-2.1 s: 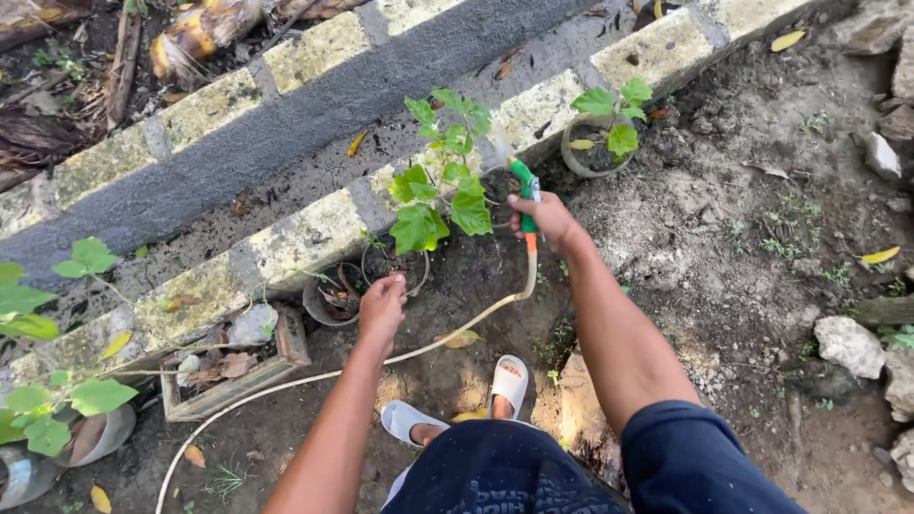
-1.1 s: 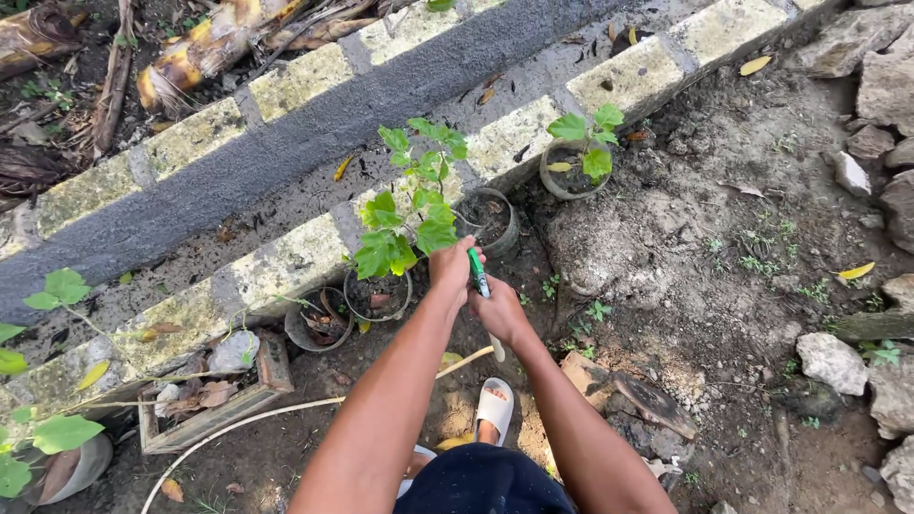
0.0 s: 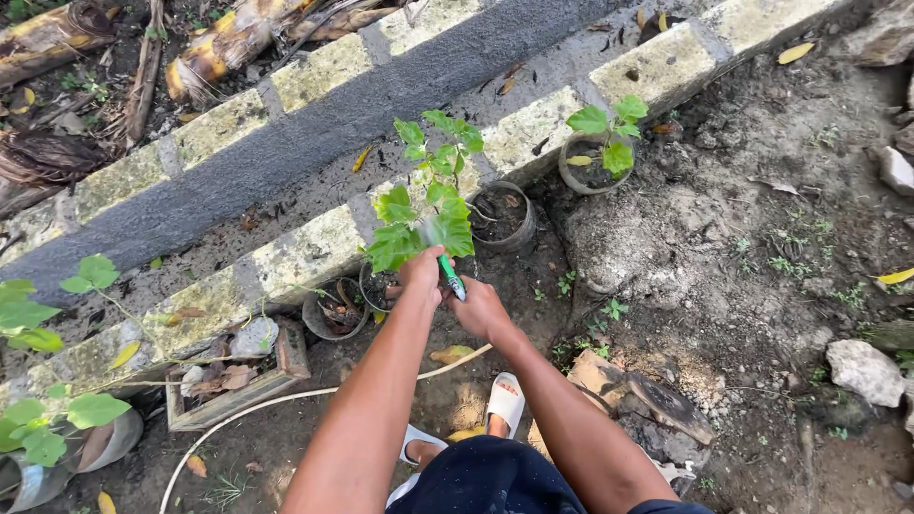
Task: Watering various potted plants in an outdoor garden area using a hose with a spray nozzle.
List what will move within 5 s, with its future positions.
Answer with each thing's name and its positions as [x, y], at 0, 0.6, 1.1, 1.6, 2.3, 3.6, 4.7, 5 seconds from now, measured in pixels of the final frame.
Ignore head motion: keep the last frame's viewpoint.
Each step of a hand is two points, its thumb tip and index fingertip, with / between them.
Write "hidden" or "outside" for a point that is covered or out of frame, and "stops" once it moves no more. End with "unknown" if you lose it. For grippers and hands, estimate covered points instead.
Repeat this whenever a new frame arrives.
green spray nozzle on garden hose: [451, 276] [468, 266] [569, 224] [574, 216] [599, 213] [559, 216] [603, 240] [602, 248]
left hand: [439, 247]/[442, 253] [445, 244]/[445, 252] [439, 244]/[433, 248] [450, 247]/[444, 248] [494, 243]/[494, 244] [477, 260]/[472, 258] [472, 270]/[466, 269] [475, 275]/[470, 274]
right hand: [447, 300]/[455, 303] [464, 294]/[465, 297] [549, 242]/[547, 251] [552, 232]/[548, 244] [579, 234]/[578, 249] [541, 236]/[539, 246] [584, 250]/[580, 256] [583, 258]/[579, 268]

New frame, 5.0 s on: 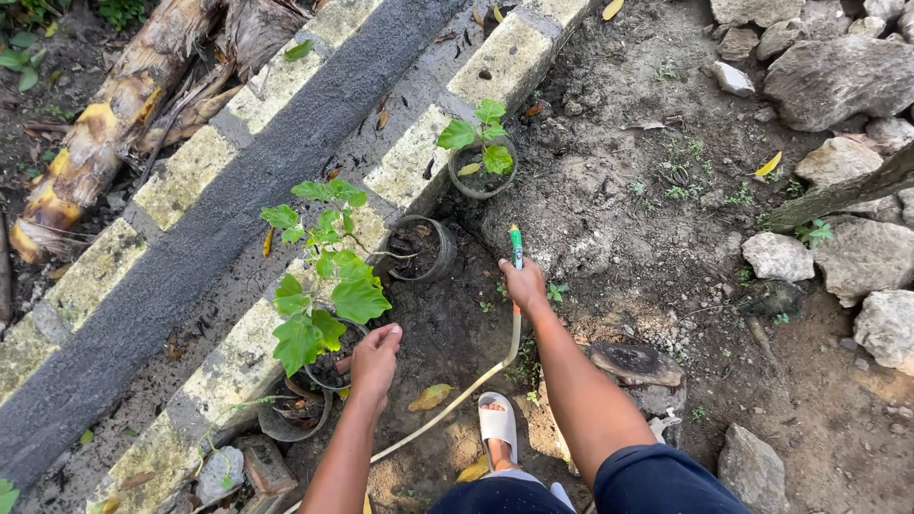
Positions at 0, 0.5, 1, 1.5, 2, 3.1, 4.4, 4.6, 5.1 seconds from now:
green spray nozzle on garden hose: [516, 248] [509, 233] [474, 195] [475, 178] [473, 175] [462, 231] [397, 305] [403, 305] [369, 366]
left hand: [396, 332]/[395, 329] [398, 343]/[397, 340] [379, 354]/[382, 350] [385, 319]/[387, 314] [381, 295]/[385, 289] [400, 328]/[402, 323] [359, 425]/[359, 417] [340, 445]/[340, 436] [314, 461]/[317, 451]
right hand: [503, 265]/[504, 274] [496, 251]/[498, 265] [464, 212]/[463, 220] [464, 189]/[463, 200] [463, 185]/[461, 192] [463, 251]/[468, 260] [400, 321]/[417, 314] [405, 323]/[425, 317] [375, 388]/[394, 374]

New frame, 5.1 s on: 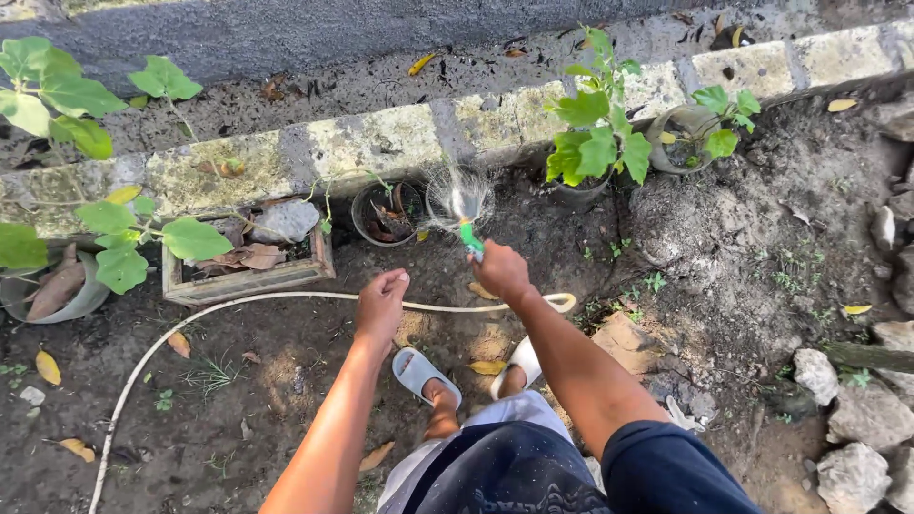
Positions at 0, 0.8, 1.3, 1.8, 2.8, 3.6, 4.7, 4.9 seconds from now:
green spray nozzle on garden hose: [471, 238] [388, 258] [390, 259] [357, 243] [270, 265] [236, 265] [286, 231] [299, 212]
left hand: [406, 279]/[405, 272] [374, 282]/[375, 280] [375, 266]/[390, 270] [317, 293]/[332, 289] [238, 325]/[247, 325] [237, 332]/[247, 334] [245, 335]/[257, 337] [247, 328]/[258, 331]
right hand: [466, 259]/[482, 261] [392, 278]/[406, 273] [395, 281]/[406, 278] [365, 258]/[379, 242] [287, 279]/[293, 269] [250, 279]/[261, 266] [300, 246]/[315, 241] [311, 228]/[324, 224]

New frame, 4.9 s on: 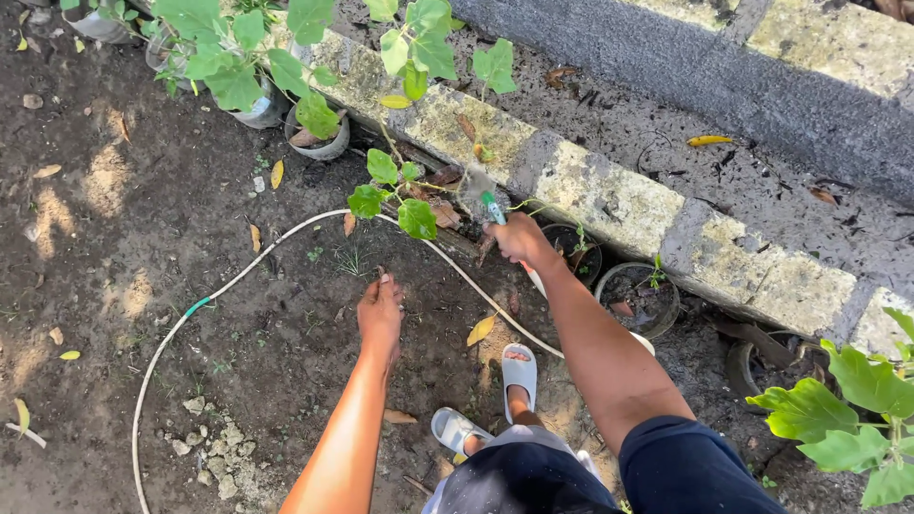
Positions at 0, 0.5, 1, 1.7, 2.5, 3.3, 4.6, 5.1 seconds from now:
green spray nozzle on garden hose: [493, 210] [505, 200] [500, 186] [504, 195] [505, 190] [512, 150] [477, 237] [390, 213]
left hand: [385, 277]/[392, 280] [388, 281]/[393, 284] [392, 289]/[398, 292] [411, 273]/[414, 275] [411, 271]/[414, 273] [409, 259]/[413, 259] [393, 254]/[401, 253] [325, 258]/[341, 259]
right hand: [490, 231]/[505, 230] [505, 218]/[518, 218] [498, 198]/[504, 210] [499, 210]/[502, 225] [499, 203]/[505, 214] [499, 167]/[505, 185] [465, 252]/[478, 261] [366, 233]/[390, 248]

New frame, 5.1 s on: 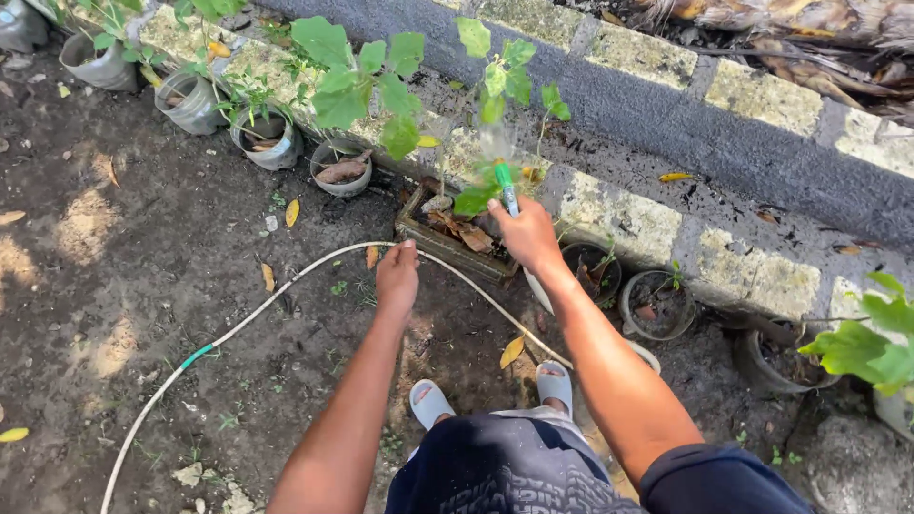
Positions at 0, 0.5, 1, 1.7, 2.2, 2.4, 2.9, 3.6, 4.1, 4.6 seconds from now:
green spray nozzle on garden hose: [507, 187] [488, 206] [483, 216] [470, 210] [426, 191] [421, 180] [430, 154] [472, 148] [378, 152] [367, 125]
left hand: [410, 246]/[417, 251] [416, 241]/[424, 240] [467, 186]/[474, 203] [466, 177]/[477, 186] [424, 159]/[439, 170] [414, 148]/[430, 160] [413, 147]/[427, 153] [408, 168]/[420, 173] [359, 150]/[379, 159] [335, 157]/[352, 165]
right hand: [487, 205]/[498, 222] [473, 223]/[480, 245] [472, 235]/[483, 248] [463, 227]/[472, 235] [413, 208]/[426, 214] [407, 200]/[422, 204] [424, 175]/[428, 186] [463, 169]/[468, 184] [369, 170]/[391, 180] [359, 144]/[375, 156]

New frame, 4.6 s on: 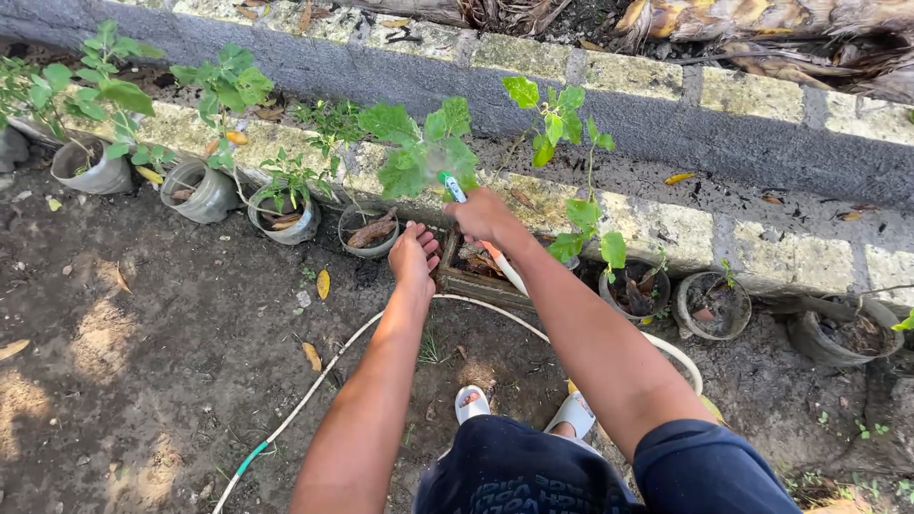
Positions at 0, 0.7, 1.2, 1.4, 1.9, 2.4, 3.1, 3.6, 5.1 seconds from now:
green spray nozzle on garden hose: [453, 188] [468, 186] [469, 184] [470, 178] [466, 179] [490, 182] [492, 181] [492, 178] [517, 182]
left hand: [410, 222]/[422, 226] [415, 205]/[417, 212] [423, 188]/[419, 197] [411, 190]/[406, 200] [427, 178]/[425, 179] [459, 176]/[466, 183] [471, 174]/[474, 184] [480, 180]/[480, 198] [461, 164]/[464, 177]
right hand: [450, 209]/[459, 217] [469, 203]/[481, 208] [466, 202]/[480, 209] [474, 193]/[481, 203] [460, 191]/[476, 201] [485, 190]/[496, 207] [490, 198]/[498, 211] [488, 197]/[497, 211] [505, 195]/[516, 206]

